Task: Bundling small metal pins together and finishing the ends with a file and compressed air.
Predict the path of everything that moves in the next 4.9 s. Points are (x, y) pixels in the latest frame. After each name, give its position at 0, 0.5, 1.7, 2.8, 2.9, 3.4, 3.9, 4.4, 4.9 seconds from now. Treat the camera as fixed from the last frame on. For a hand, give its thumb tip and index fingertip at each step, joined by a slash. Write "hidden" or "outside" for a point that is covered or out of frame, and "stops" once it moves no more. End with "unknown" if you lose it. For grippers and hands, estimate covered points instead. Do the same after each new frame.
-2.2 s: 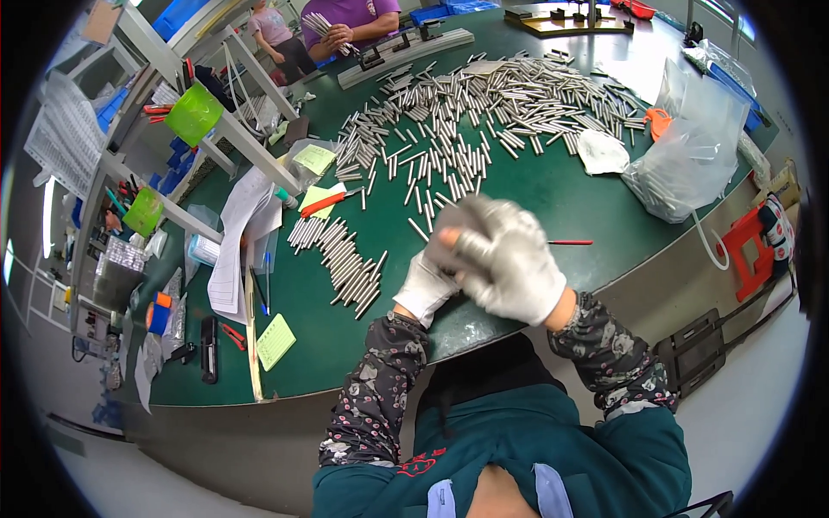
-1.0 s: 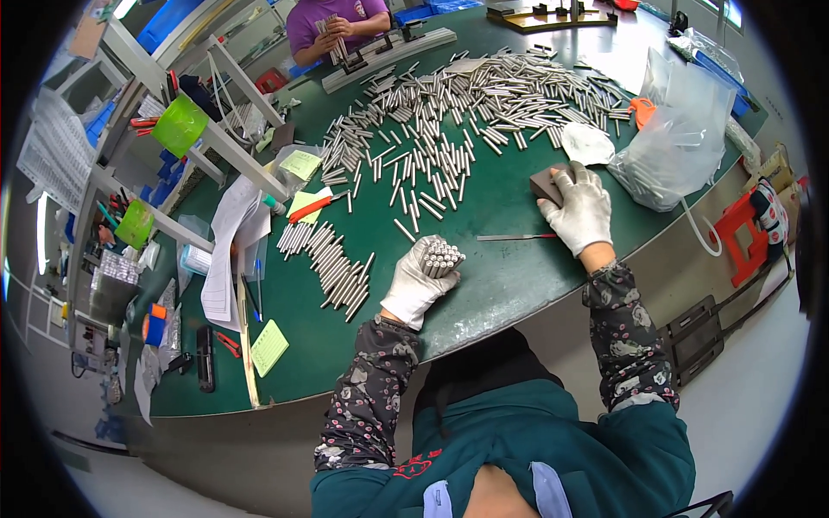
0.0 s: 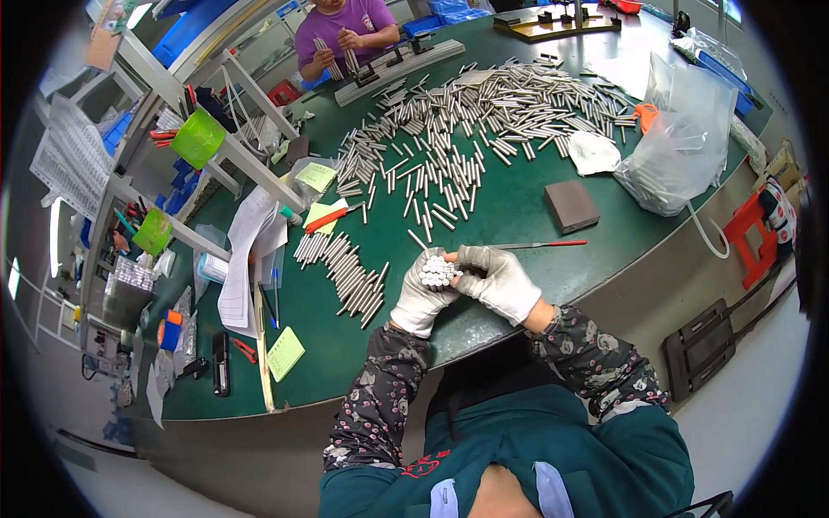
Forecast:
red-handled metal file: (538, 245) (538, 245) (538, 245) (518, 246) (518, 246) (515, 240) (472, 257) (470, 256) (489, 253)
left hand: (465, 291)/(446, 251) (467, 287)/(450, 252) (467, 286)/(452, 255) (468, 280)/(453, 251) (467, 279)/(453, 250) (467, 282)/(455, 252) (470, 284)/(457, 253) (469, 291)/(460, 259) (471, 290)/(462, 258)
right hand: (454, 282)/(449, 260) (455, 279)/(450, 259) (459, 279)/(453, 260) (531, 246)/(531, 242) (530, 249)/(530, 245) (528, 237)/(526, 233) (490, 256)/(484, 251) (491, 257)/(486, 251) (508, 254)/(501, 251)

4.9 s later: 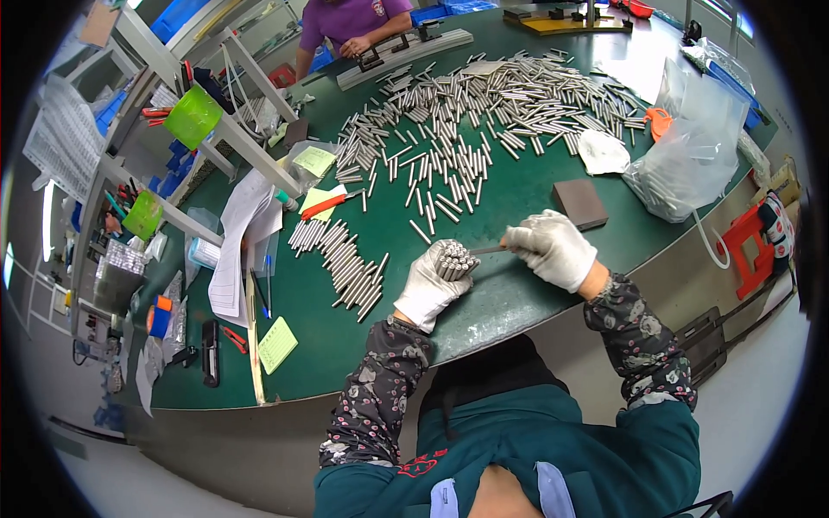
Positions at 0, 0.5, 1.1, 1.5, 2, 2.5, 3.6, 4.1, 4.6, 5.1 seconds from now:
bundle of metal pins: (455, 262) (453, 261) (453, 264) (455, 264) (453, 265) (453, 267) (451, 268) (446, 263) (434, 258) (428, 262)
red-handled metal file: (496, 249) (497, 244) (494, 254) (505, 256) (517, 251) (499, 254) (491, 262) (505, 251) (507, 256) (528, 266)
right hand: (513, 250)/(506, 247) (513, 248)/(508, 243) (512, 256)/(503, 252) (515, 261)/(511, 253) (531, 256)/(526, 248) (507, 258)/(504, 252) (505, 263)/(499, 255) (514, 257)/(510, 252) (512, 250)/(511, 242) (443, 266)/(434, 244)

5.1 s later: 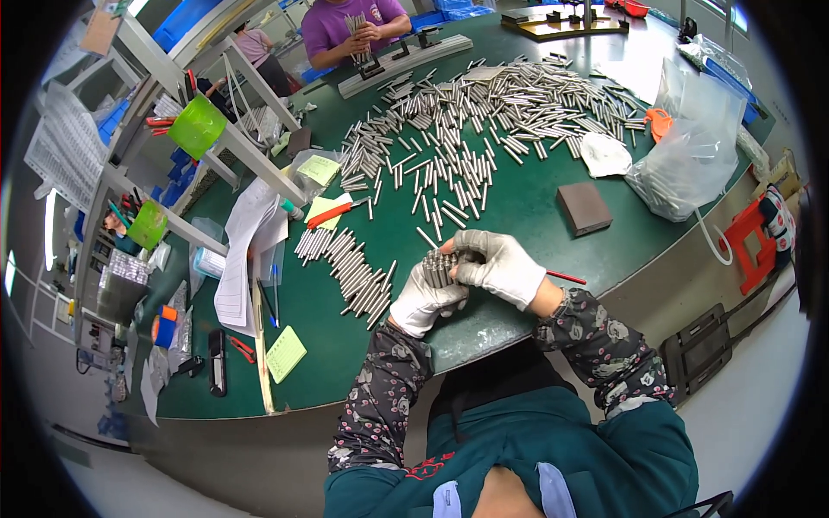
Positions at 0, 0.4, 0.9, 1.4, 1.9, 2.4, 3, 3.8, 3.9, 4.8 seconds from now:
bundle of metal pins: (438, 268) (444, 269) (459, 275) (460, 276) (456, 278) (462, 277) hidden hidden hidden (467, 279)
brown sanding block: (584, 208) (584, 208) (580, 204) (506, 233) (557, 218) stops
white cloth: (605, 155) (605, 155) (605, 155) (605, 155) (605, 155) (601, 155) (425, 281) (422, 273) (421, 261) (456, 222)
left hand: (468, 290)/(466, 267) (474, 292)/(466, 267) (481, 301)/(471, 261) (478, 298)/(473, 256) (476, 300)/(467, 264) (483, 300)/(472, 265) (480, 281)/(475, 252) (483, 280)/(483, 249) (471, 288)/(474, 248) (486, 298)/(477, 260)
right hand: (453, 272)/(444, 251) (478, 270)/(476, 240) (572, 236)/(577, 197) (535, 266)/(513, 238) (564, 245)/(567, 218) (609, 159)/(611, 152) (439, 285)/(430, 264) (426, 277)/(433, 267) (418, 261)/(433, 258) (453, 207)/(448, 220)

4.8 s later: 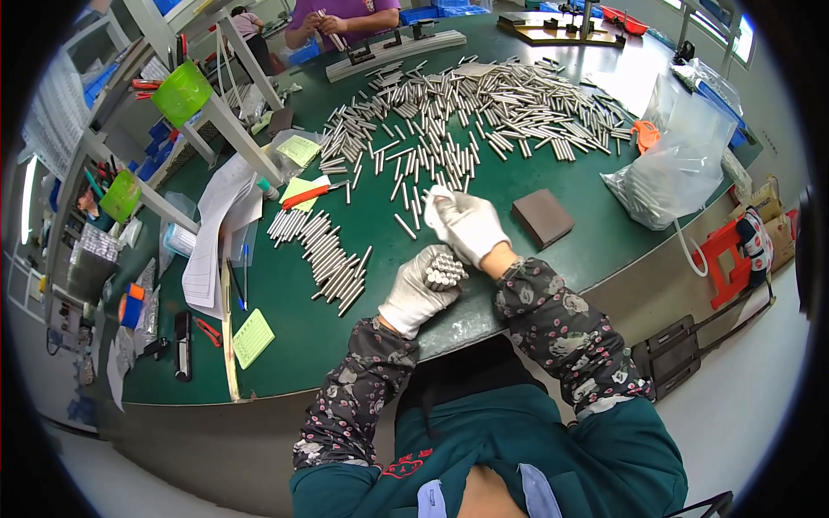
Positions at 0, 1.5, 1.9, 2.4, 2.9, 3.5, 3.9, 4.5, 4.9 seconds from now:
bundle of metal pins: (444, 271) (443, 267) (441, 266) (442, 272) (443, 274) (435, 348) (425, 394) (429, 384) (433, 385)
white cloth: (438, 212) (456, 237) (459, 234) (463, 252) (530, 160) (573, 192) stops
orange air blow gun: (645, 135) (645, 135) (645, 135) (645, 135) (645, 135) (645, 135) (645, 135) (643, 142) (691, 128)
left hand: (463, 291)/(455, 252) (460, 284)/(455, 262) (459, 285)/(452, 259) (466, 284)/(459, 252) (455, 289)/(448, 256) (461, 369)/(454, 336) (444, 406)/(435, 395) (447, 395)/(439, 394) (450, 397)/(442, 393)
right hand: (435, 197)/(428, 210) (455, 229)/(446, 227) (464, 223)/(454, 223) (460, 262)/(454, 249) (525, 171)/(526, 163) (549, 348)/(545, 345) (602, 294)/(597, 291) (656, 183)/(651, 185) (691, 179)/(684, 182)

